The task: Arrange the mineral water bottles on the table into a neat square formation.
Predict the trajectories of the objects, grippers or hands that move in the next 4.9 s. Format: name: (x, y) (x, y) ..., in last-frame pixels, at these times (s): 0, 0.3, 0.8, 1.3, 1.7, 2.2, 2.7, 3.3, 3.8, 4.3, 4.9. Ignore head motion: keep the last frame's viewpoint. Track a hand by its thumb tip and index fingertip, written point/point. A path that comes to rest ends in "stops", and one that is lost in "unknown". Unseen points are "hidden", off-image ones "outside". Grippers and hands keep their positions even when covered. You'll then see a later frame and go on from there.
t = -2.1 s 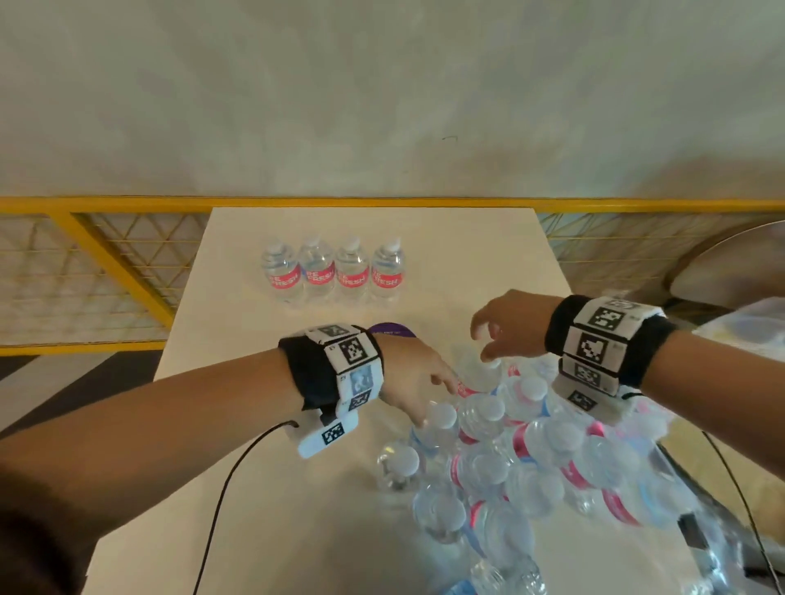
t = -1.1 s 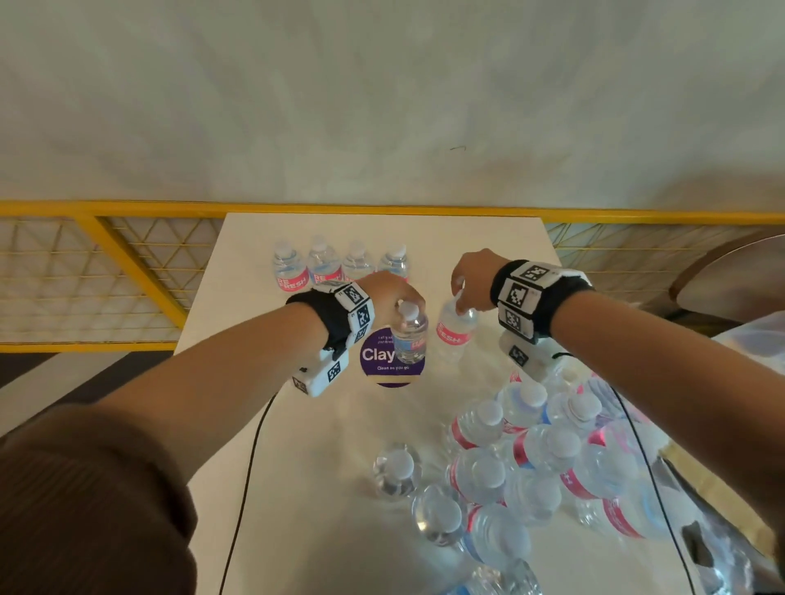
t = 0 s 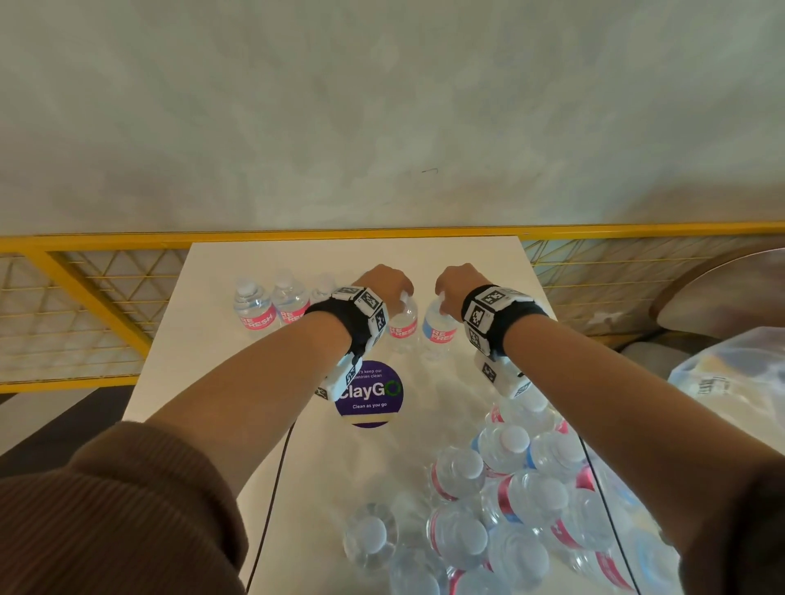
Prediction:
small water bottle with pink and blue label: (402, 320) (407, 319) (401, 315) (401, 314) (402, 312) (402, 312) (401, 304) stops
small water bottle with pink and blue label: (439, 325) (439, 323) (432, 314) (433, 312) (434, 310) stops
small water bottle with pink and blue label: (370, 535) (370, 535) (370, 535) (370, 535) (370, 535) (370, 535) (370, 535) (353, 516) (252, 407) (240, 375) (237, 365)
small water bottle with pink and blue label: (456, 472) (456, 472) (456, 472) (456, 472) (456, 472) (456, 472) (456, 472) (441, 467) (321, 407) (303, 379) (291, 361)
left hand: (402, 299)/(402, 301) (417, 295)/(409, 285) (409, 291)/(401, 289) (407, 287)/(399, 285) (408, 282)/(400, 280) (409, 287)/(400, 280) (418, 465)/(425, 447) (349, 521)/(370, 490) (248, 395)/(243, 375) (237, 358)/(232, 331) (240, 347)/(233, 324)
right hand: (444, 307)/(444, 293) (451, 304)/(446, 293) (442, 295)/(438, 284) (438, 292)/(437, 284) (438, 291)/(439, 279) (438, 297)/(438, 278) (456, 448)/(447, 423) (433, 468)/(431, 440) (316, 385)/(307, 366) (276, 366)/(304, 343) (276, 350)/(281, 319)

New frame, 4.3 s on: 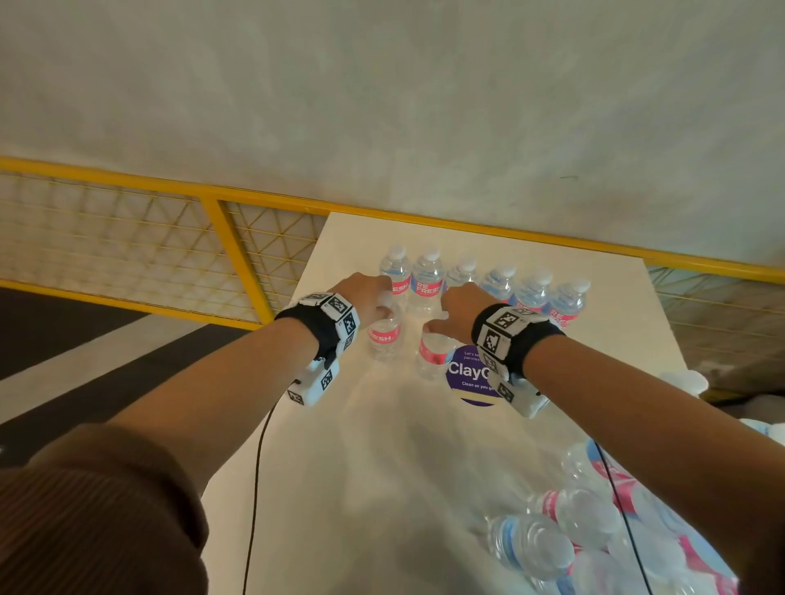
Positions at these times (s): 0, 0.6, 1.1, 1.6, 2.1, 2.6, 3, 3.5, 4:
small water bottle with pink and blue label: (385, 328) (384, 318) (384, 311) (383, 305) (384, 305) (384, 304) (385, 303) (391, 290) (391, 290)
small water bottle with pink and blue label: (435, 343) (425, 325) (421, 317) (415, 310) (415, 306) (414, 306) (414, 305) (437, 300) (437, 300)
left hand: (393, 310)/(387, 288) (396, 302)/(387, 282) (394, 299)/(386, 279) (393, 295)/(386, 269) (394, 295)/(387, 269) (397, 293)/(385, 268) (397, 293)/(385, 267) (500, 384)/(496, 361) (544, 559)/(568, 528)
right hand: (423, 325)/(444, 312) (422, 312)/(425, 287) (422, 303)/(420, 284) (415, 297)/(414, 277) (415, 294)/(416, 275) (416, 296)/(415, 277) (416, 295)/(414, 275) (537, 398)/(521, 380) (580, 521)/(574, 488)

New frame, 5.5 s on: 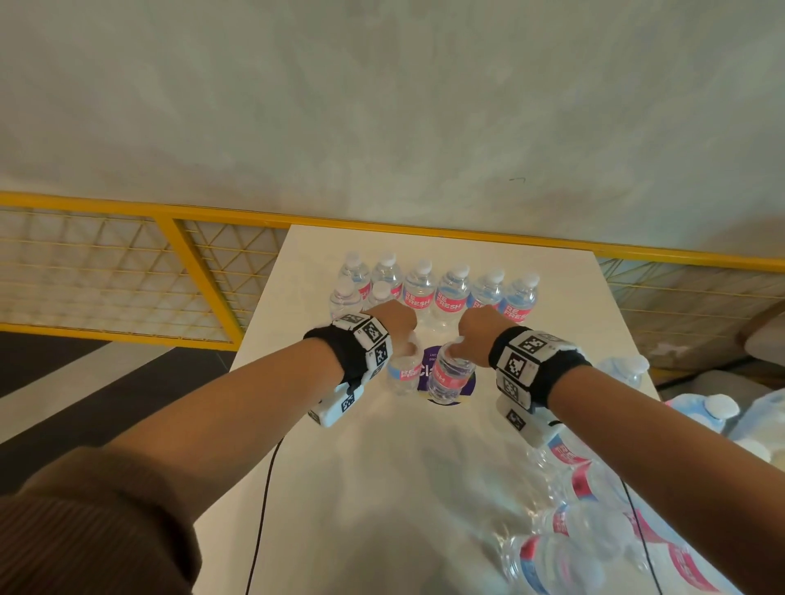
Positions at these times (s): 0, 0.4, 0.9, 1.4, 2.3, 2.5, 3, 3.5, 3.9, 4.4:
small water bottle with pink and blue label: (406, 366) (407, 352) (413, 331) (412, 334) (412, 330) (412, 327) (413, 326) (406, 316) (401, 307) (401, 307)
small water bottle with pink and blue label: (450, 372) (452, 367) (444, 344) (446, 336) (447, 332) (445, 330) (446, 328) (453, 323) stops
small water bottle with pink and blue label: (564, 449) (564, 449) (564, 449) (564, 449) (564, 449) (564, 449) (564, 449) (564, 449) (576, 433) (549, 419)
small water bottle with pink and blue label: hidden hidden hidden hidden hidden hidden hidden hidden (623, 393) (612, 408)
left hand: (414, 344)/(395, 344) (408, 324)/(404, 329) (413, 299)/(416, 303) (413, 304)/(410, 306) (416, 308)/(411, 303) (418, 302)/(415, 294) (419, 303)/(421, 290) (452, 306)/(460, 274) (613, 435)/(622, 394) (582, 418)/(574, 398)
right hand: (445, 344)/(463, 339) (451, 337)/(461, 334) (448, 318)/(453, 308) (451, 307)/(449, 296) (451, 305)/(447, 299) (455, 307)/(447, 295) (454, 305)/(448, 295) (509, 309)/(509, 286) (641, 403)/(637, 381) (624, 424)/(634, 382)

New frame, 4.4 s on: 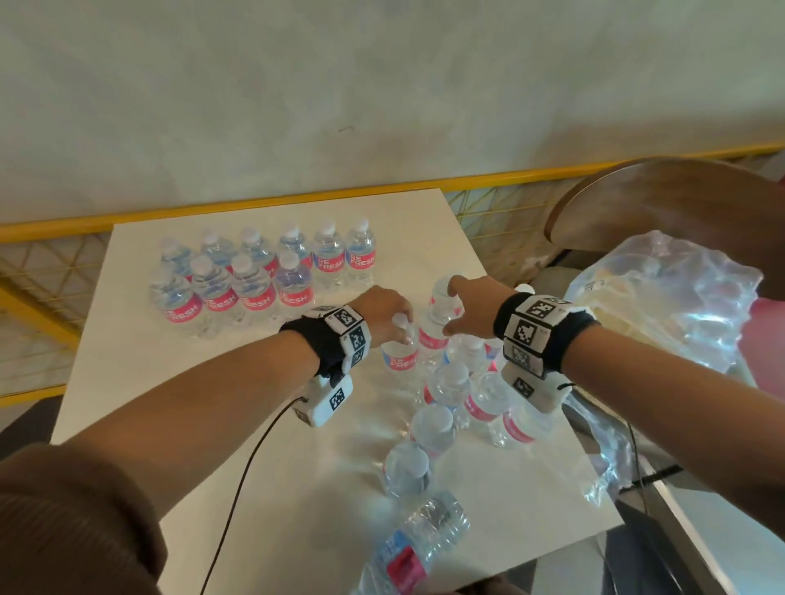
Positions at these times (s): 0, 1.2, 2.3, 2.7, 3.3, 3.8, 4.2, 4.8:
small water bottle with pink and blue label: (400, 347) (328, 305) (330, 287) (330, 286) (330, 277) stops
small water bottle with pink and blue label: (438, 320) (368, 287) (361, 280) stops
small water bottle with pink and blue label: (525, 422) (525, 422) (525, 422) (525, 422) (525, 422) (521, 423) (508, 436) (502, 441)
left hand: (411, 337)/(408, 321) (329, 275)/(322, 276) (330, 251)/(332, 247) (332, 254)/(334, 249) (479, 386)/(483, 359) (450, 397)/(468, 376) (445, 397)/(459, 370) (479, 449)/(511, 450)
right hand: (443, 331)/(451, 293) (366, 272)/(365, 256) (359, 257)/(355, 251) (361, 264)/(352, 250) (509, 331)/(506, 313) (532, 421)/(531, 393) (508, 422)/(527, 404) (506, 425)/(516, 404)

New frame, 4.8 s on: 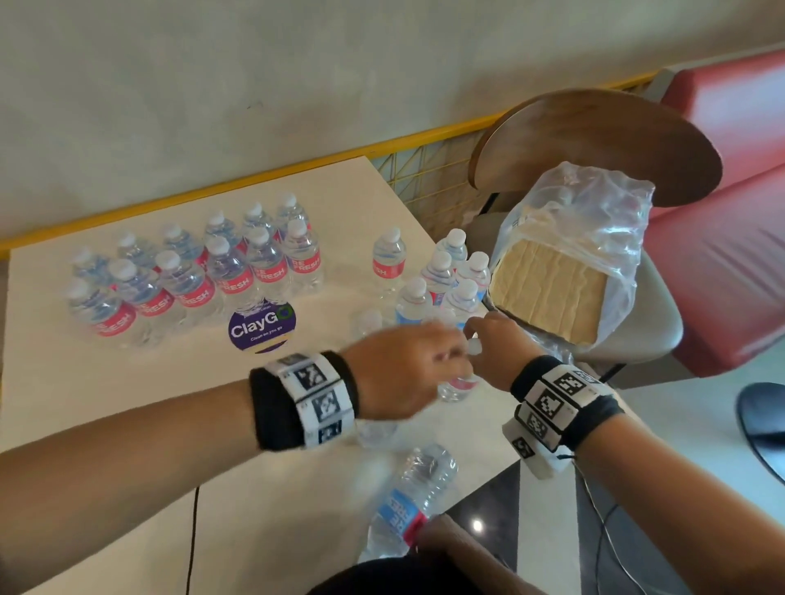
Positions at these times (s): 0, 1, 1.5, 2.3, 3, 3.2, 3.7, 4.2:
small water bottle with pink and blue label: (407, 505) (383, 519) (284, 394) (201, 379) (151, 377) (125, 368) (101, 363) (93, 354)
small water bottle with pink and blue label: (459, 374) (459, 376) (457, 419) (267, 332) (208, 354) (187, 347) (167, 341) (148, 337)
left hand: (431, 377)/(459, 371) (372, 553)/(405, 493) (301, 399)/(306, 369) (189, 389)/(220, 358) (140, 371)/(160, 340) (108, 362)/(134, 332) (92, 358)/(101, 332) (89, 348)/(84, 323)
right hand: (457, 357)/(463, 337) (458, 362)/(461, 343) (450, 397)/(447, 384) (255, 309)/(255, 298) (203, 327)/(192, 329) (186, 330)/(166, 324) (164, 329)/(145, 316) (149, 317)/(124, 316)

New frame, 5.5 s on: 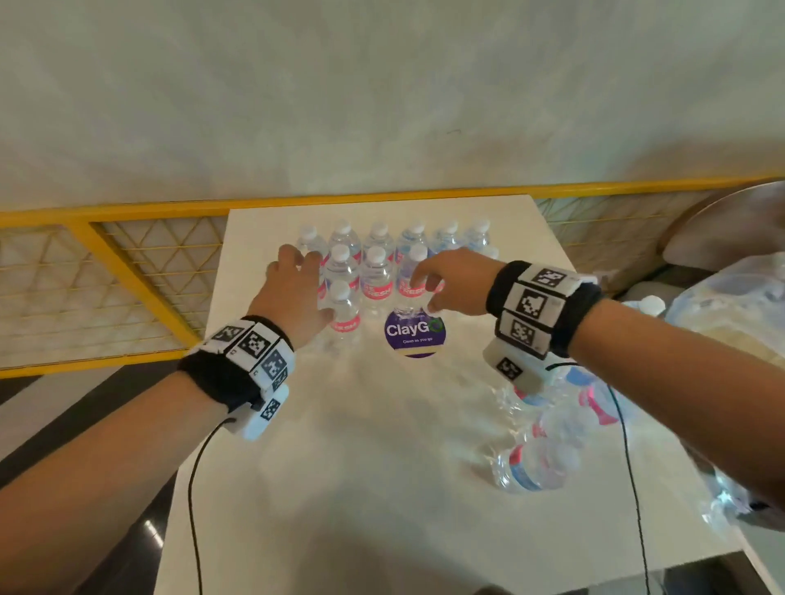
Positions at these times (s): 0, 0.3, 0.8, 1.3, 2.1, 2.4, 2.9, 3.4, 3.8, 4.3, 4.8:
small water bottle with pink and blue label: (532, 465) (532, 465) (506, 447) (385, 384) (390, 380) (391, 366) (386, 329) (382, 325) stops
small water bottle with pink and blue label: (558, 426) (558, 426) (548, 434) (448, 395) (445, 386) (445, 374) (428, 332) (421, 328) (416, 322) stops
left hand: (335, 313)/(318, 261) (528, 449)/(537, 402) (534, 459)/(534, 431) (391, 390)/(404, 369) (411, 374)/(406, 339) (402, 347)/(383, 348) (396, 309)/(385, 293) (384, 308)/(380, 305) (386, 307)/(380, 301) (383, 302)/(380, 301) (383, 298)/(378, 298)
right hand: (426, 302)/(411, 279) (565, 376)/(541, 355) (573, 436)/(554, 412) (469, 381)/(452, 367) (447, 378)/(442, 346) (455, 357)/(444, 337) (444, 307)/(421, 298) (429, 300)/(410, 289) (428, 295)/(408, 285) (425, 296)/(406, 286) (419, 291)/(406, 283)

